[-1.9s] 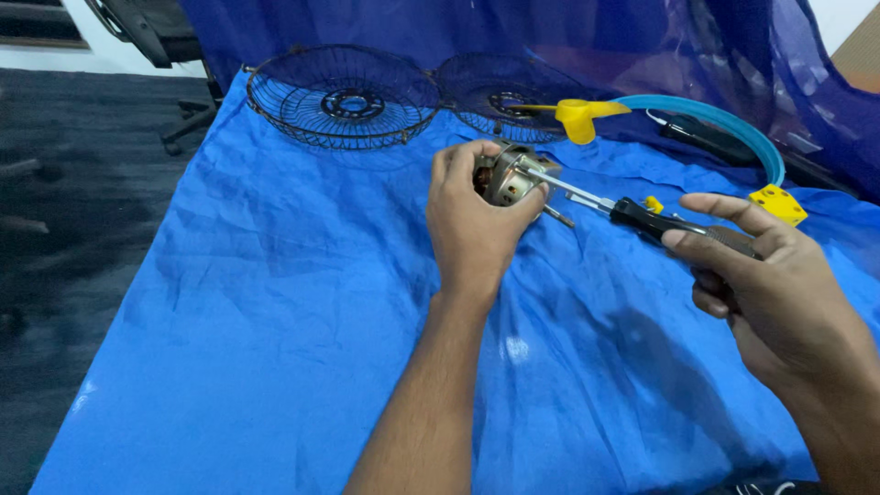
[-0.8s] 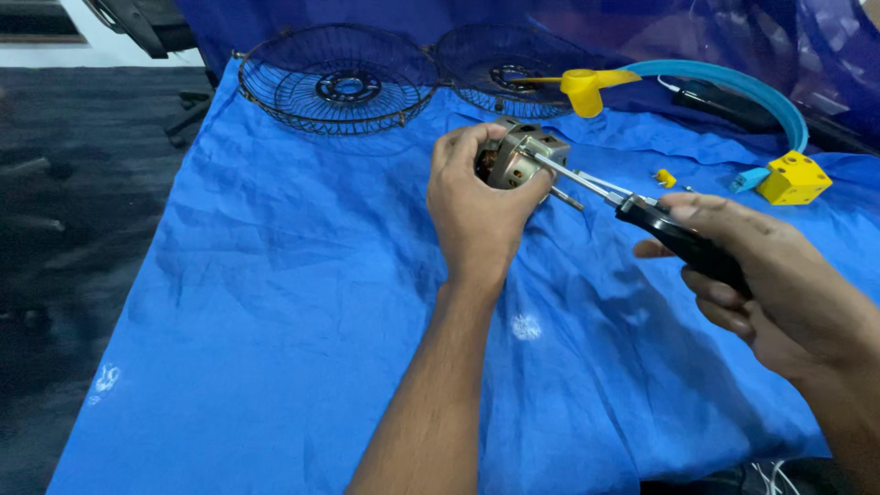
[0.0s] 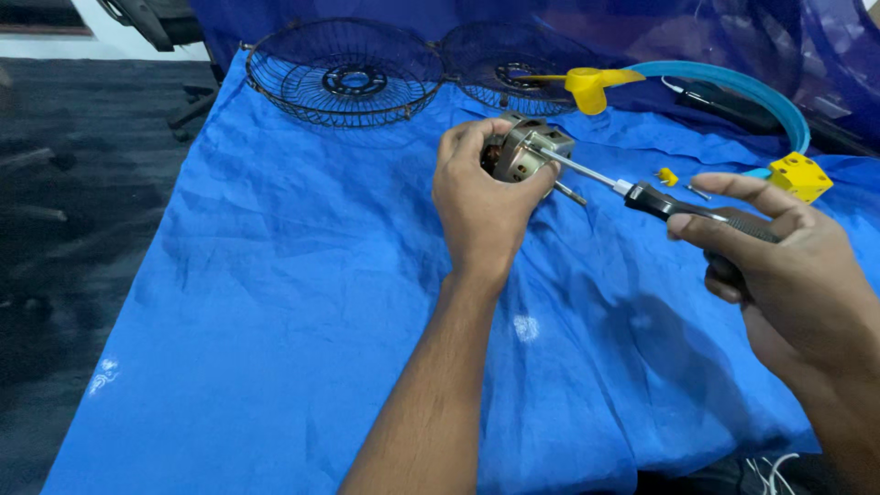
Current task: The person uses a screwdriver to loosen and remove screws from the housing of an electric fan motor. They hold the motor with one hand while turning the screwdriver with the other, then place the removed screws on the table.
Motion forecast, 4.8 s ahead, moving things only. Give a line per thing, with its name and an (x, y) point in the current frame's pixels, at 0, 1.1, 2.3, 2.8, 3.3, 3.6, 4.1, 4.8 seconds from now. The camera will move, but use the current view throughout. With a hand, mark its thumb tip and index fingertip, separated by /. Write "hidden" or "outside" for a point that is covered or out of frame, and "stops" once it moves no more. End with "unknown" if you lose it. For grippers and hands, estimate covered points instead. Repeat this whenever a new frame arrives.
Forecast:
black-handled screwdriver: (653, 202) (656, 198) (655, 206) (646, 205) (661, 187) (665, 178) (658, 196) (657, 197)
left hand: (550, 166)/(509, 130) (552, 166)/(507, 130) (556, 163)/(510, 130) (551, 159)/(507, 128) (558, 154)/(508, 125) (554, 157)/(504, 129) (556, 166)/(512, 113) (558, 167)/(509, 108)
right hand: (686, 227)/(690, 195) (696, 224)/(693, 195) (708, 209)/(674, 211) (686, 207)/(670, 201) (720, 186)/(688, 191) (717, 200)/(706, 167) (729, 176)/(673, 231) (710, 201)/(698, 223)

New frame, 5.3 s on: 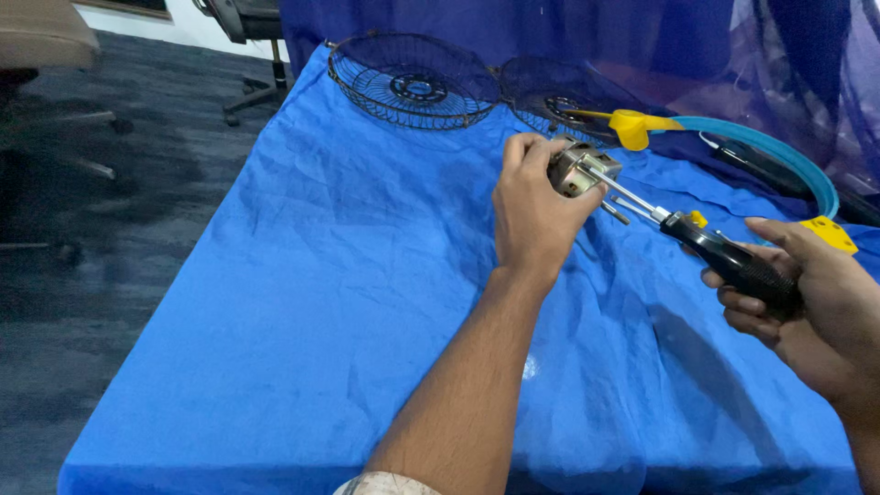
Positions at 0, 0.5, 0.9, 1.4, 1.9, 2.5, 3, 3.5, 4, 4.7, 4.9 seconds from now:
black-handled screwdriver: (686, 232) (681, 238) (687, 231) (690, 229) (688, 230) (690, 224) (685, 231) (674, 238) (675, 240) (691, 234) (678, 248)
right hand: (754, 221)/(716, 257) (719, 254)/(712, 276) (750, 251)/(723, 242) (737, 259)/(725, 238) (740, 257)/(734, 229) (722, 252)/(719, 218) (732, 245)/(725, 223) (710, 273)/(699, 244) (722, 246)/(704, 233) (732, 268)/(736, 229) (720, 249)/(691, 257)

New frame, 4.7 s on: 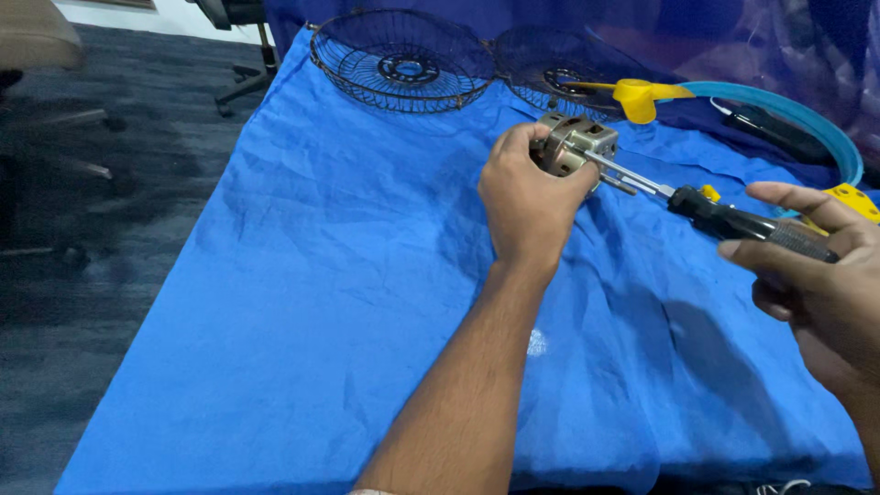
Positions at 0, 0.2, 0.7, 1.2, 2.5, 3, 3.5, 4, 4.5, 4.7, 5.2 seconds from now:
black-handled screwdriver: (698, 209) (685, 225) (685, 215) (682, 221) (691, 205) stops
left hand: (590, 159)/(546, 130) (593, 158)/(547, 130) (593, 152)/(542, 125) (595, 152)/(549, 130) (595, 150)/(543, 125) (598, 150)/(548, 126) (595, 149)/(548, 124) (603, 148)/(540, 112) (609, 140)/(547, 124) (600, 146)/(546, 125) (588, 151)/(554, 145)
right hand: (743, 243)/(747, 201) (730, 223)/(698, 233) (744, 215)/(716, 236) (731, 212)/(696, 231) (741, 225)/(726, 200) (734, 224)/(735, 202) (745, 226)/(728, 209) (744, 222)/(724, 212) (734, 238)/(733, 196) (736, 244)/(727, 203) (762, 213)/(725, 214)

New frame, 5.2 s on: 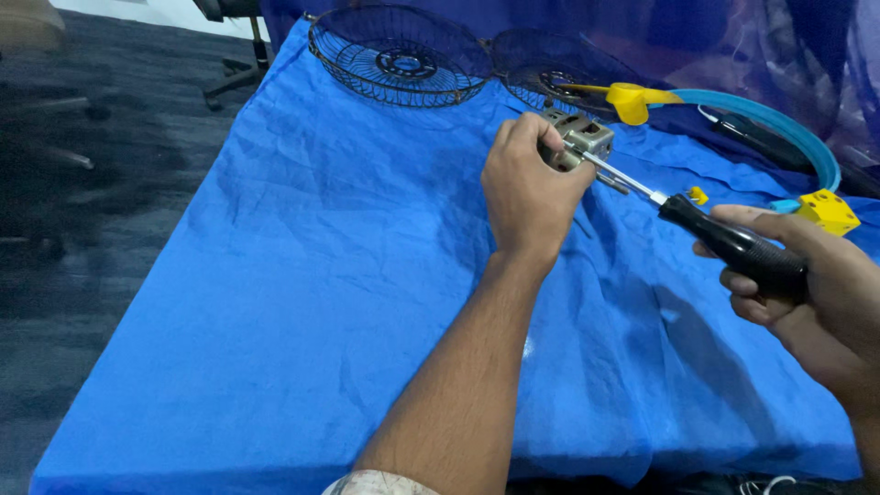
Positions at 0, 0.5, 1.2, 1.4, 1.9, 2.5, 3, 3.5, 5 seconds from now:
left hand: (586, 156)/(554, 148) (588, 157)/(559, 158) (592, 160)/(564, 166) stops
right hand: (751, 223)/(715, 223) (726, 236)/(722, 211) (719, 240)/(722, 210) (742, 231)/(729, 215) (734, 225)/(708, 216) (739, 233)/(727, 211) (742, 235)/(744, 202) (737, 233)/(749, 196) (734, 223)/(708, 215)

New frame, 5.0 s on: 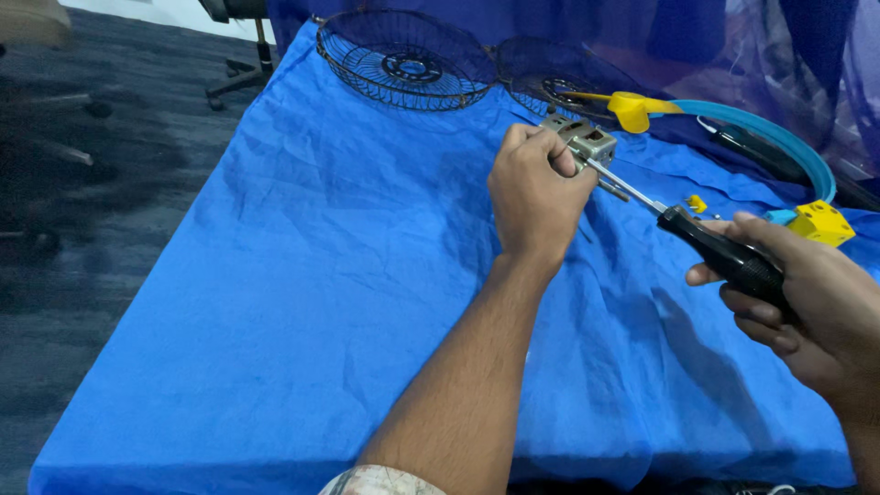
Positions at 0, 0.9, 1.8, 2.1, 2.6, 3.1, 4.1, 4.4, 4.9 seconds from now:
black-handled screwdriver: (683, 226) (688, 220) (683, 230) (682, 235) (683, 235) (680, 238) (674, 257) (670, 251) (670, 251)
left hand: (588, 164)/(564, 172) (591, 162)/(565, 171) (587, 167)/(566, 173) (589, 167)/(568, 173) (590, 168)/(568, 176) (596, 165)/(568, 176) (603, 179)/(566, 143) (605, 182)/(568, 142) (593, 174)/(571, 137)
right hand: (732, 230)/(707, 222) (730, 235)/(715, 223) (722, 235)/(705, 224) (709, 241)/(701, 229) (712, 239)/(702, 228) (710, 240)/(696, 236) (680, 276)/(701, 252) (649, 180)/(658, 171) (601, 168)/(609, 149)

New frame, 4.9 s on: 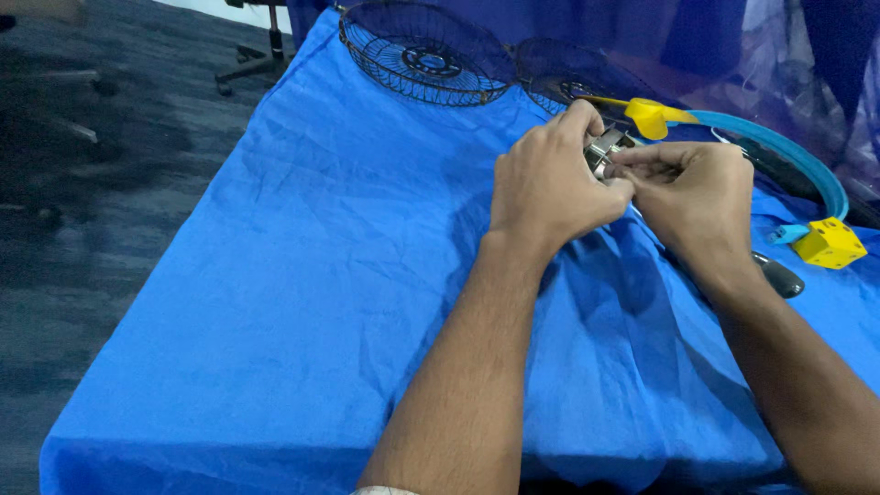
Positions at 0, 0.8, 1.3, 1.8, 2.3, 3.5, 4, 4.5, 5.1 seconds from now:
metal fan motor: (608, 154) (611, 177) stops
long silver screw: (604, 157) (622, 156) (629, 156) (638, 151) (649, 154) (666, 157) (663, 157) (646, 148) (650, 150)
left hand: (610, 175)/(590, 137) (602, 127)/(592, 118) (617, 132)/(608, 125) (626, 143)/(617, 131) (632, 149)/(628, 145) (648, 160)/(648, 140) (647, 157)/(647, 138) (637, 150)/(634, 131) (643, 150)/(637, 132)
right hand: (617, 170)/(625, 150) (637, 161)/(632, 155) (641, 161)/(639, 153) (648, 162)/(648, 152) (656, 159)/(667, 140) (728, 128)/(677, 166) (712, 130)/(666, 176) (665, 147)/(653, 159) (669, 145)/(657, 156)

